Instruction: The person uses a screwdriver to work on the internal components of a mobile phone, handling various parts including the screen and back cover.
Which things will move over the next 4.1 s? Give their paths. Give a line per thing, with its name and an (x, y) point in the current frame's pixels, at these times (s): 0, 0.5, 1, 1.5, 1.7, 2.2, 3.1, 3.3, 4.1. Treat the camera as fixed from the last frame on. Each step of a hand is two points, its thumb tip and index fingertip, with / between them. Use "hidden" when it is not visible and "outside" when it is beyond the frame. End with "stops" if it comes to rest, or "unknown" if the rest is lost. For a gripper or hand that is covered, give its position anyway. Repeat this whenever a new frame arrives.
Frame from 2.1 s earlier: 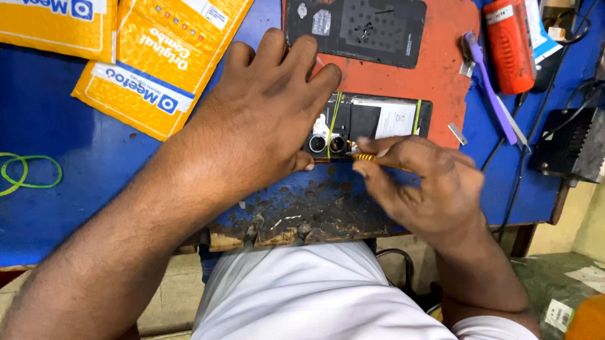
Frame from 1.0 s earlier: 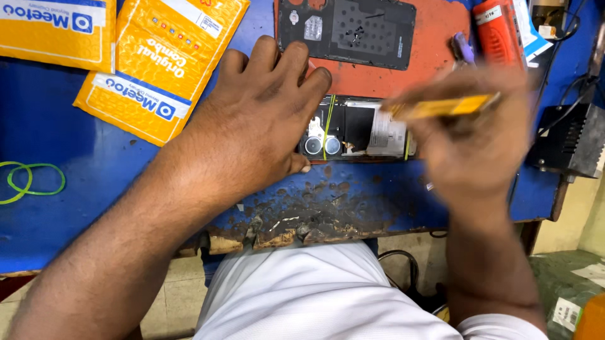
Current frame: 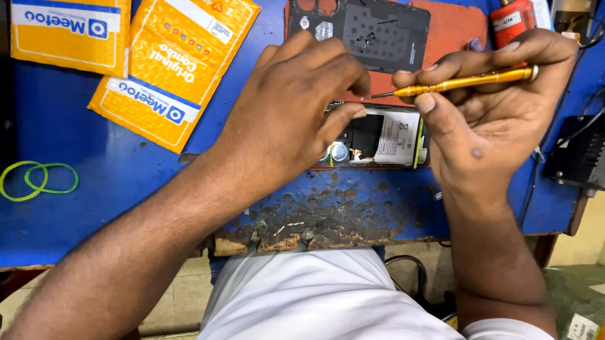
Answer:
gold precision screwdriver: (456, 83) (457, 107) (435, 102) (373, 103) (370, 102) (343, 104) (343, 106) (356, 103) (435, 44)
left hand: (364, 116)/(357, 93) (361, 120)/(350, 103) (344, 135)/(348, 86) (303, 128)/(306, 83) (300, 129)/(303, 84) (299, 126)/(302, 84) (302, 131)/(303, 85) (300, 126)/(303, 87) (316, 97)/(312, 74)
right hand: (426, 89)/(499, 68) (424, 105)/(489, 100) (402, 103)/(464, 86) (349, 102)/(375, 80) (344, 101)/(369, 84) (338, 97)/(358, 76) (338, 104)/(360, 88) (338, 105)/(358, 83) (408, 53)/(458, 33)

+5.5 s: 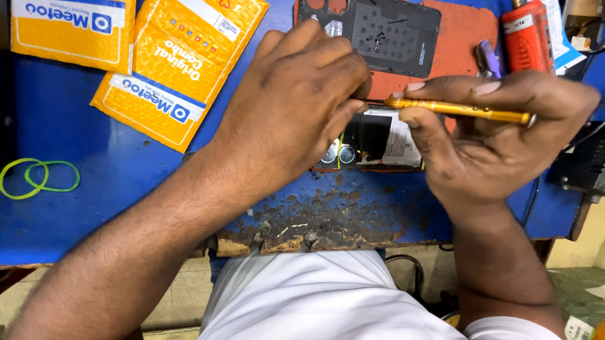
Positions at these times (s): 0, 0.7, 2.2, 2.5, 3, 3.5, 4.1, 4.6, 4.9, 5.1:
gold precision screwdriver: (452, 110) (360, 174) (344, 170) (333, 172) (478, 44) (457, 42) (461, 99) (454, 107) (467, 108) (466, 108)
left hand: (365, 112)/(360, 92) (312, 136)/(325, 92) (316, 137)/(328, 97) (314, 142)/(328, 96) (318, 122)/(332, 93) (328, 95)/(326, 84) (360, 108)/(346, 94) (363, 115)/(348, 99) stops
right hand: (415, 103)/(501, 89) (348, 175)/(374, 173) (335, 173)/(354, 164) (334, 188)/(344, 180) (434, 63)/(490, 33) (422, 54)/(488, 32) (426, 103)/(492, 94) (420, 103)/(496, 94) (430, 104)/(507, 94) (430, 105)/(508, 95)

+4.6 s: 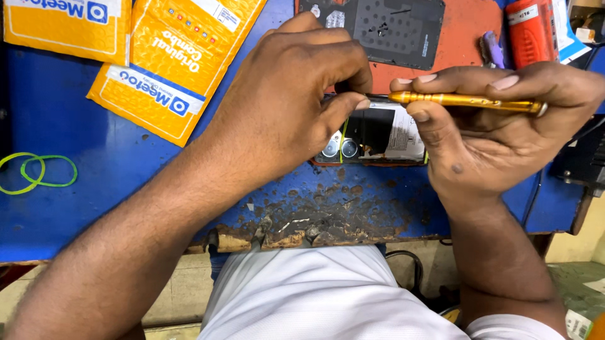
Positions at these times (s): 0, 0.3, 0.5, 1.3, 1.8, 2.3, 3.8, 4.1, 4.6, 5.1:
gold precision screwdriver: (459, 100) (473, 102) (472, 101) (420, 140) (401, 136) (392, 133) (470, 36) (459, 33) (474, 91) (464, 106)
left hand: (366, 108)/(351, 92) (365, 111)/(346, 93) (367, 111)/(348, 93) (330, 110)/(347, 75) (317, 102)/(328, 87) (317, 104)/(328, 91) (334, 86)/(335, 71) (334, 86)/(333, 70) (368, 101)/(357, 84) (365, 105)/(355, 89)
right hand: (424, 96)/(504, 87) (434, 97)/(514, 87) (434, 99)/(516, 88) (392, 136)/(437, 118) (379, 140)/(403, 126) (377, 140)/(407, 118) (444, 50)/(501, 28) (435, 45)/(487, 25) (443, 89)/(508, 83) (433, 97)/(500, 94)

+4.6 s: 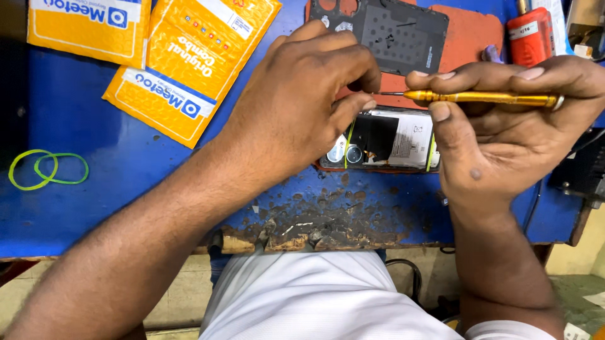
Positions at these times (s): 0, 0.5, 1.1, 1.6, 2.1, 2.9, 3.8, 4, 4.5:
gold precision screwdriver: (475, 97) (465, 111) (400, 146) (362, 151) (358, 154) (359, 148) (465, 42) (457, 31) (478, 71)
left hand: (372, 105)/(362, 89) (369, 109)/(360, 93) (322, 73)/(336, 67) (315, 68)/(332, 59) (315, 71)/(333, 64) (314, 68)/(336, 62) (341, 72)/(347, 66) (340, 75)/(350, 67) (378, 104)/(374, 73)
right hand: (445, 95)/(508, 90) (435, 102)/(500, 100) (375, 146)/(403, 129) (356, 153)/(379, 151) (354, 155)/(370, 147) (347, 154)/(372, 145) (435, 41)/(491, 31) (435, 40)/(486, 21) (448, 74)/(525, 51)

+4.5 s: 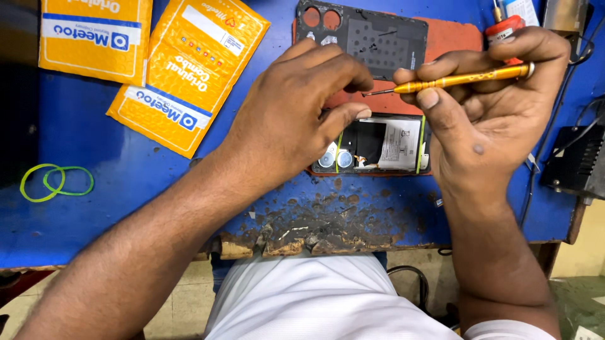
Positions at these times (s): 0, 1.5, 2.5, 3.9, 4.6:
gold precision screwdriver: (456, 80) (418, 127) (381, 137) (372, 128) (450, 117)
left hand: (366, 114)/(361, 86) (324, 67)/(319, 66) (321, 65)/(315, 64) (335, 85)/(315, 73) (358, 121)/(343, 101)
right hand: (428, 84)/(496, 61) (391, 129)/(433, 112) (357, 138)/(382, 124) (358, 142)/(378, 120) (421, 112)/(487, 104)

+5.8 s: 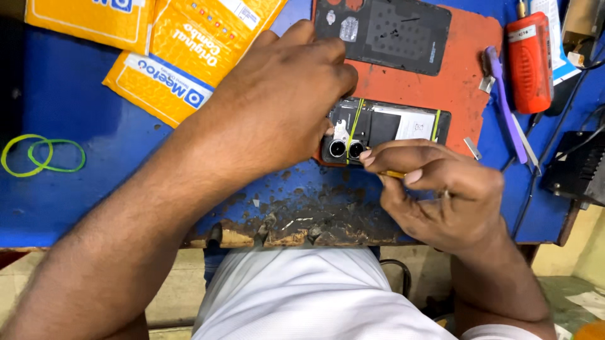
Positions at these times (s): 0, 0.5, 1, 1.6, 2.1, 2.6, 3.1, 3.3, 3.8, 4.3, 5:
gold precision screwdriver: (397, 175) (377, 175) (369, 173) (371, 169) (390, 157) (476, 25) (495, 74) (492, 89) (504, 97) (508, 100) (485, 126)
left hand: (333, 135)/(338, 96) (326, 123)/(337, 90) (326, 118)/(337, 93) (326, 119)/(335, 97) (330, 125)/(337, 95) (342, 96)/(345, 75) (376, 100)/(382, 59) (387, 105)/(383, 80) (391, 106)/(374, 99) (396, 104)/(378, 99) (389, 110)/(372, 104)
right hand: (382, 173)/(417, 170) (364, 172)/(395, 174) (361, 180)/(388, 172) (354, 174)/(383, 170) (370, 165)/(392, 146) (448, 44)/outside (465, 82)/(533, 64) (459, 98)/(526, 84) (463, 96)/(539, 87) (470, 100)/(555, 82) (441, 118)/(505, 107)

